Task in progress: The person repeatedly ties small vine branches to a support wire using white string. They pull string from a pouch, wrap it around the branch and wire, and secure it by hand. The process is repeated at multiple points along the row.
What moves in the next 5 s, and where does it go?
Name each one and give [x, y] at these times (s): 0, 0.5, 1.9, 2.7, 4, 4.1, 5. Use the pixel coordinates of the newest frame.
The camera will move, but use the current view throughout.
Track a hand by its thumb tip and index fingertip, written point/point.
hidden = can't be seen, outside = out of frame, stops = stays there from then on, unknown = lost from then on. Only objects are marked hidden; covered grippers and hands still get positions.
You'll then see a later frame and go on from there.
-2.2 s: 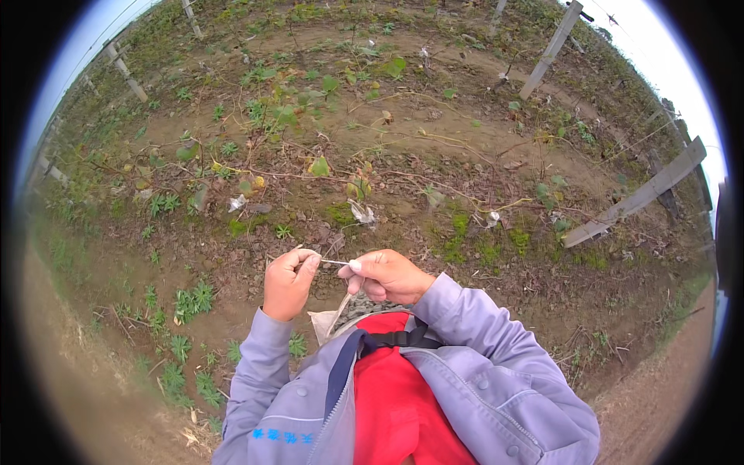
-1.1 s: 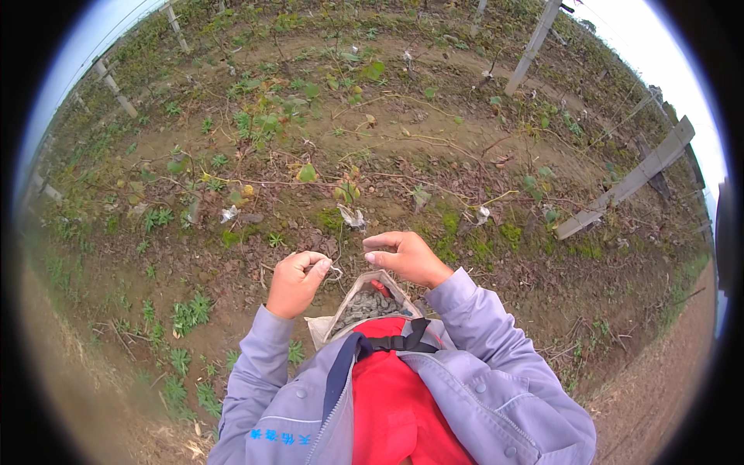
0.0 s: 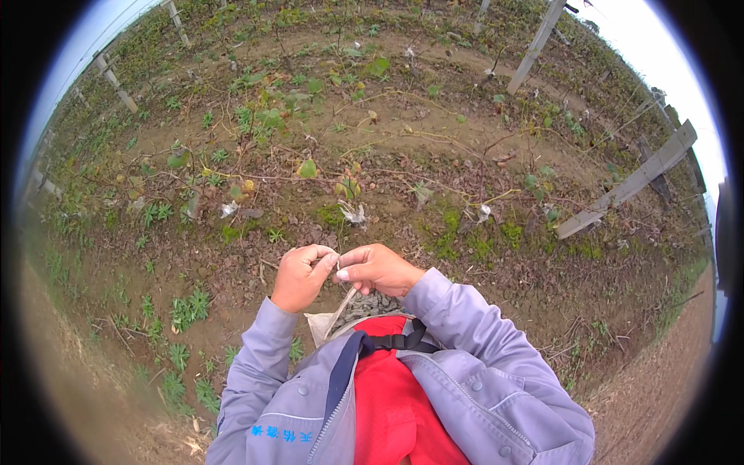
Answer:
white string: [338, 264] [338, 269] [338, 254] [360, 277] [429, 289] [430, 274] [416, 260]
left hand: [332, 257]/[333, 256] [323, 244]/[323, 245] [340, 275]/[340, 269] [360, 300]/[357, 297] [416, 275]/[413, 273] [422, 278]/[420, 276] [413, 275]/[407, 276]
right hand: [342, 273]/[333, 269] [349, 286]/[335, 279] [341, 259]/[332, 240] [370, 271]/[361, 252] [446, 296]/[420, 292] [449, 281]/[423, 269] [432, 264]/[408, 256]

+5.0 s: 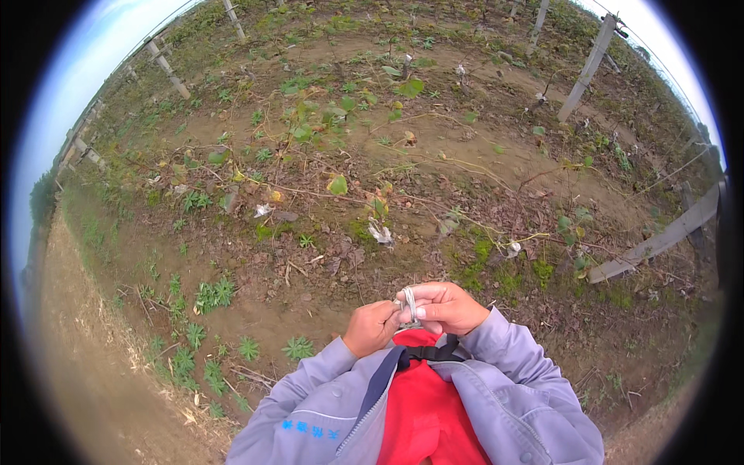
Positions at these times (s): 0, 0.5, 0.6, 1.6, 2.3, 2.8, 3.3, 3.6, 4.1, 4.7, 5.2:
white string: [409, 302] [416, 298] [411, 282] [393, 221] [388, 258] [391, 287] [395, 290] [392, 290] [385, 295] [383, 296] [390, 303]
left hand: [405, 315]/[400, 315] [404, 316]/[400, 315] [407, 319]/[403, 316] [386, 260]/[391, 264] [386, 278]/[385, 274] [388, 292]/[390, 280] [390, 291]/[386, 286] [387, 287]/[387, 289] [385, 295]/[383, 292] [384, 293]/[382, 293] [389, 299]/[386, 296]
right hand: [420, 311]/[399, 299] [423, 303]/[405, 293] [417, 296]/[408, 285] [400, 234]/[391, 216] [396, 268]/[391, 266] [398, 302]/[388, 299] [399, 299]/[390, 294] [399, 288]/[391, 286] [393, 293]/[387, 290] [394, 303]/[388, 294] [398, 305]/[394, 297]

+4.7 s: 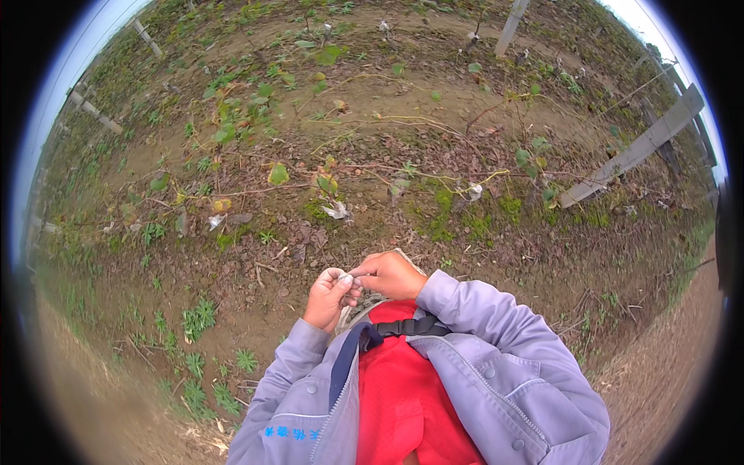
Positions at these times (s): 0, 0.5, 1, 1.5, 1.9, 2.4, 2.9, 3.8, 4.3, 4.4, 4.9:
white string: [346, 279] [356, 284] [363, 281] [364, 282] [376, 262] [371, 263] [373, 261] [391, 262] [369, 259] [367, 267] [346, 271]
left hand: [347, 276]/[345, 276] [354, 281]/[350, 278] [357, 280]/[353, 275] [350, 265]/[350, 257] [375, 276]/[374, 270] [377, 281]/[377, 275] [373, 268]/[379, 271] [399, 272]/[396, 268] [376, 278]/[378, 275] [371, 284]/[371, 277] [354, 290]/[357, 289]
right hand: [359, 283]/[351, 276] [364, 284]/[358, 277] [368, 280]/[363, 273] [377, 283]/[372, 279] [386, 265]/[383, 256] [381, 266]/[381, 260] [384, 262]/[379, 259] [398, 262]/[395, 257] [379, 264]/[376, 258] [380, 272]/[376, 265] [356, 274]/[354, 270]

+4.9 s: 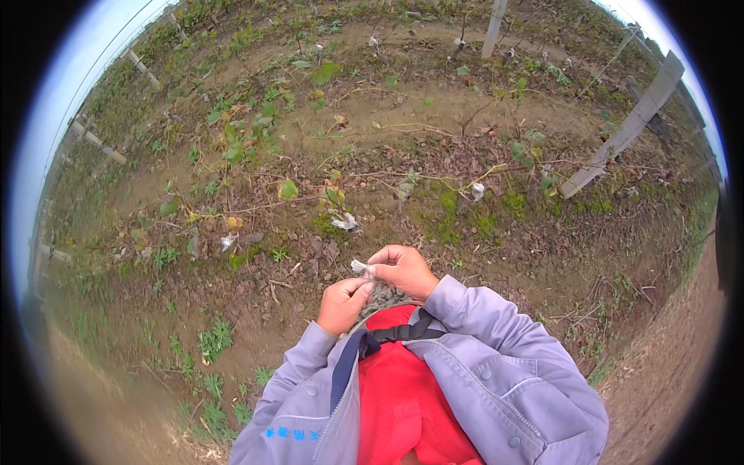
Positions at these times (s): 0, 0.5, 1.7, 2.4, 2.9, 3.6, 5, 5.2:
white string: [362, 269] [372, 311] [401, 271] hidden hidden hidden hidden hidden
left hand: [371, 285]/[374, 286] [375, 301]/[380, 303] [402, 270]/[408, 275] [421, 315]/[417, 311] [444, 299]/[438, 294] [503, 240]/[500, 236] [480, 290]/[477, 284] [482, 290]/[481, 287]
right hand: [371, 270]/[369, 267] [385, 310]/[380, 308] [445, 268]/[436, 260] [488, 348]/[489, 348] [485, 343]/[487, 341] [509, 329]/[509, 328] [544, 278]/[542, 277] [543, 283]/[544, 283]

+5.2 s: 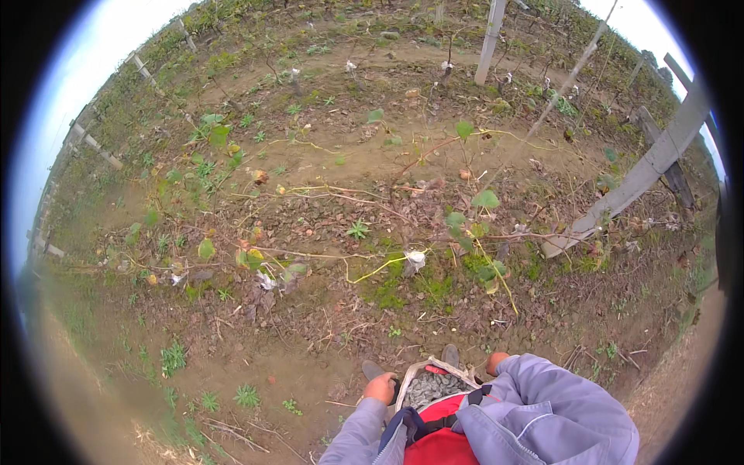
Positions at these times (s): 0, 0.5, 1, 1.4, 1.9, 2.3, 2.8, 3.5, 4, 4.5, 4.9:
white string: [560, 93] [560, 93] [560, 93] [560, 93] [560, 93] [560, 93] [560, 93] [560, 93] [560, 93] [560, 93] [418, 261]
left hand: [391, 381]/[393, 376] [383, 352]/[386, 349] [393, 330]/[390, 324] [403, 332]/[401, 327] stops
right hand: [486, 371]/[489, 370] [423, 348]/[423, 347] [414, 286]/[414, 286] [424, 265]/[436, 256] [433, 259]/[433, 257] [422, 259]/[425, 257] [421, 261]/[430, 257] [430, 257]/[431, 257] [420, 259]/[420, 260] stops

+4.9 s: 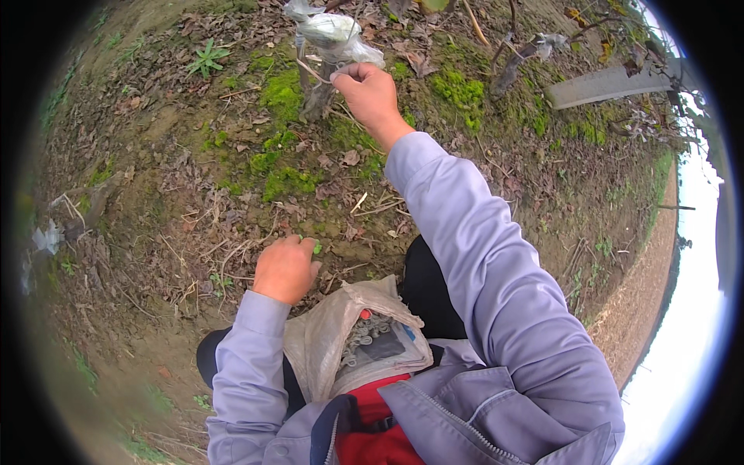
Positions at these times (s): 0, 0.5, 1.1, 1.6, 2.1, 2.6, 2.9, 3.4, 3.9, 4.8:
white string: [337, 70] [339, 68] [339, 71] [343, 59] [359, 69] [340, 61] hidden hidden hidden hidden
left hand: [316, 265]/[308, 250] [315, 265]/[308, 250] [315, 265]/[308, 249] [302, 141]/[306, 119] [337, 79]/[335, 57] [320, 161]/[313, 192] [287, 261]/[267, 240] [243, 209]/[196, 178] [270, 291]/[254, 257] [322, 358]/[313, 349]
right hand: [336, 74]/[339, 77] [341, 66]/[343, 75] [340, 73]/[338, 79] [338, 82]/[338, 86] [360, 128]/[365, 126] [375, 126]/[382, 124] [354, 132]/[359, 130] [342, 128]/[352, 129] unknown

